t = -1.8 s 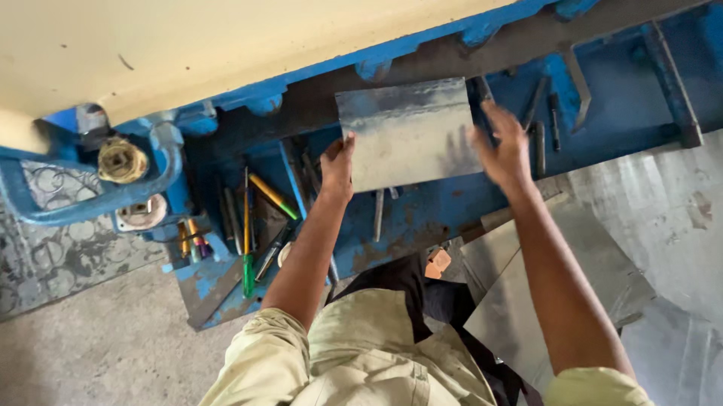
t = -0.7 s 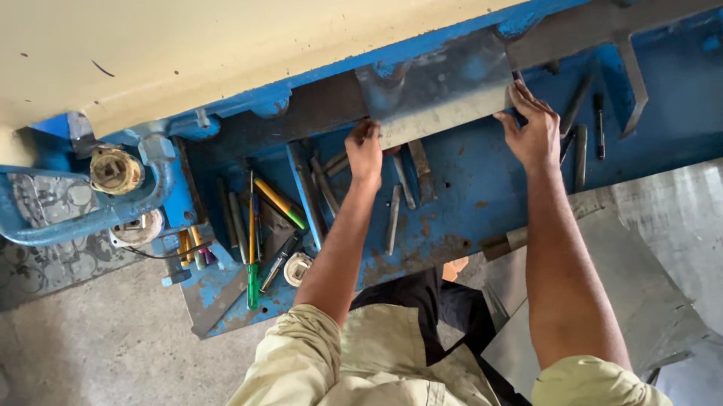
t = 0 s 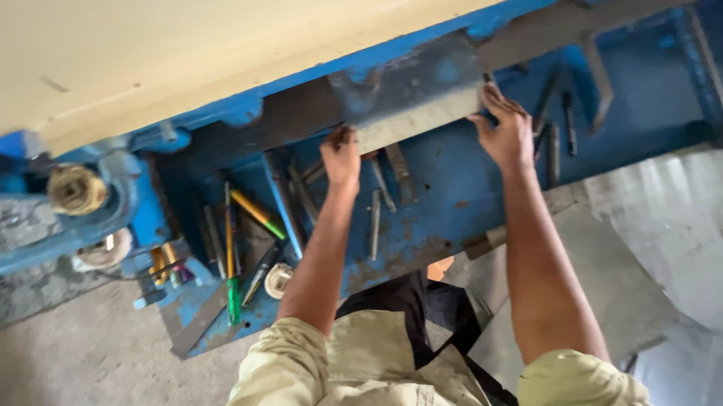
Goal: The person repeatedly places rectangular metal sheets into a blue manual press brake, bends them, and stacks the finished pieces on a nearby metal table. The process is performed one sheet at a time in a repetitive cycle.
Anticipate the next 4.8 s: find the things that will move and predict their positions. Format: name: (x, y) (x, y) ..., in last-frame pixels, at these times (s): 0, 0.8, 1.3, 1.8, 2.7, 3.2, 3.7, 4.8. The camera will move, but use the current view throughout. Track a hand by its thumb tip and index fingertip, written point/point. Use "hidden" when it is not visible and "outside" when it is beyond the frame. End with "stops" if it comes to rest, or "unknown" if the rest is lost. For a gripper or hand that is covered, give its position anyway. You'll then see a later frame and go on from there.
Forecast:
rectangular metal sheet: (407, 94) (405, 93) (405, 93) (406, 94) (404, 100) (410, 133) (555, 292) (680, 363)
rectangular metal sheet: (593, 293) (593, 293) (593, 293) (593, 293) (593, 293) (593, 293) (593, 293) (452, 208)
left hand: (352, 126)/(358, 128) (352, 128)/(358, 125) (352, 129)/(359, 127) (351, 129)/(357, 125) (351, 131)/(362, 139) (358, 185)/(368, 187) (488, 268)/(487, 248) (425, 225)/(424, 225)
right hand: (471, 116)/(483, 88) (470, 118)/(485, 87) (470, 118)/(484, 90) (471, 119)/(482, 92) (467, 125)/(482, 100) (519, 145)/(528, 132) (635, 404)/(622, 385) (524, 344)/(540, 324)

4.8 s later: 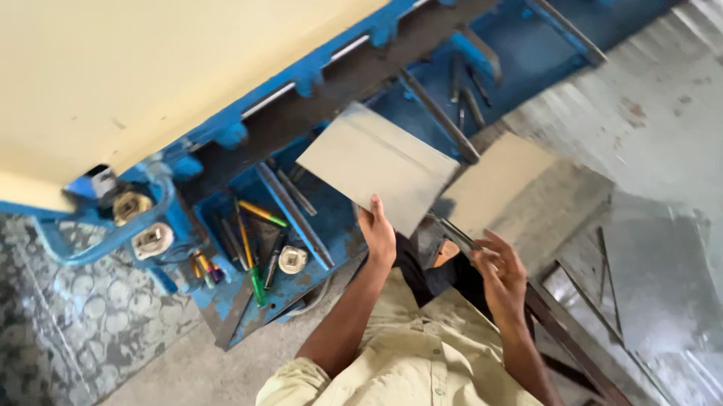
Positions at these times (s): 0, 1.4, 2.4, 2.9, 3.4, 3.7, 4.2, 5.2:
rectangular metal sheet: (377, 167) (324, 94) stops
left hand: (375, 199)/(377, 202) (291, 135)/(300, 155) (290, 135)/(297, 146) (291, 136)/(300, 149) (291, 135)/(296, 153) (292, 137)/(301, 146) stops
right hand: (479, 253)/(485, 232) (392, 102)/(381, 80) (391, 97)/(378, 75) (390, 97)/(380, 72) (391, 97)/(379, 74) (390, 98)/(379, 74) (380, 100)/(377, 73) (382, 100)/(380, 77)

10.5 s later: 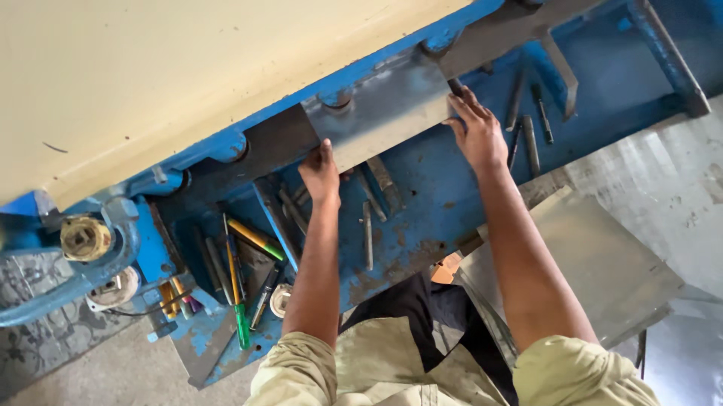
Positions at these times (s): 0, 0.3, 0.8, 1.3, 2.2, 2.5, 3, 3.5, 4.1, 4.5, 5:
rectangular metal sheet: (378, 111) (377, 106) (407, 159) (610, 340) (673, 328) stops
rectangular metal sheet: (585, 271) (585, 271) (585, 271) (585, 271) (556, 269) (465, 207) (349, 142) (361, 114) (370, 82) stops
left hand: (327, 140)/(339, 152) (333, 141)/(338, 145) (367, 191)/(367, 190) (536, 260)/(528, 243) (532, 238)/(524, 231) (420, 208)/(415, 206) (357, 196)/(358, 197) (297, 140)/(289, 135) (324, 123)/(331, 125) (321, 114)/(329, 117) (321, 113)/(329, 120)
right hand: (446, 119)/(453, 94) (442, 146)/(454, 108) (537, 223)/(537, 208) outside (561, 376)/(587, 363) (480, 337)/(488, 319) (401, 321)/(401, 304) (412, 187)/(397, 151) (433, 97)/(434, 63) (430, 91)/(431, 57) (430, 90)/(432, 57)

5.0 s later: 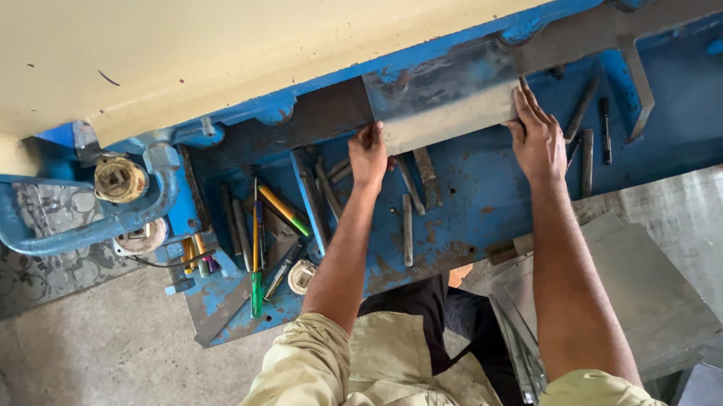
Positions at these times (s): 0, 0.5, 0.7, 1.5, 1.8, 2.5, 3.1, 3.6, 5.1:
rectangular metal sheet: (442, 96) (440, 97) (442, 99) (440, 100) (438, 98) (438, 100) (440, 100) (439, 99) outside
left hand: (380, 123)/(386, 130) (379, 125)/(383, 128) (380, 124)/(387, 136) (380, 125)/(384, 130) (380, 125)/(384, 132) (379, 126)/(384, 133) (381, 125)/(385, 135) (380, 126)/(386, 133) (537, 308)/(541, 270)
right hand: (507, 120)/(519, 85) (505, 121)/(518, 87) (513, 121)/(522, 89) (509, 120)/(521, 85) (506, 122)/(517, 86) (509, 123)/(518, 88) (512, 124)/(517, 89) (509, 125)/(518, 89) outside

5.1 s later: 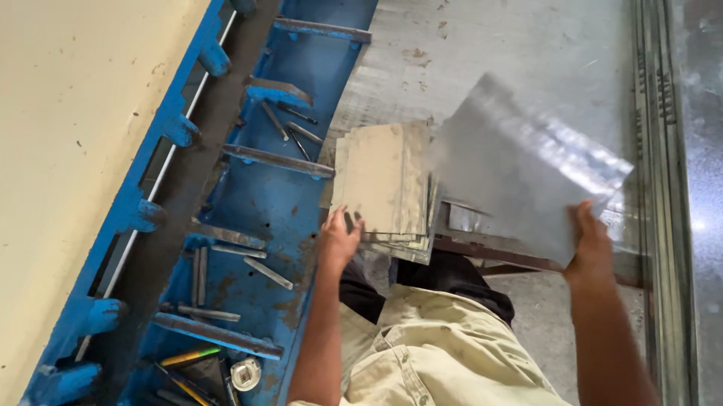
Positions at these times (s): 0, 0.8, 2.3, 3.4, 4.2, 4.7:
rectangular metal sheet: (525, 169) (513, 160) (476, 152) hidden hidden hidden
rectangular metal sheet: (382, 178) (382, 178) (393, 180) (182, 220) (184, 201) (183, 201)
left hand: (362, 222)/(342, 207) (375, 228)/(341, 210) (411, 251)/(377, 223) (169, 263)/(182, 260) (169, 252)/(176, 244) (169, 251)/(184, 244)
right hand: (577, 207)/(562, 211) (548, 173)/(593, 169) (451, 207)/(466, 193) (244, 201)/(211, 175) (220, 175)/(201, 154) (220, 174)/(203, 155)

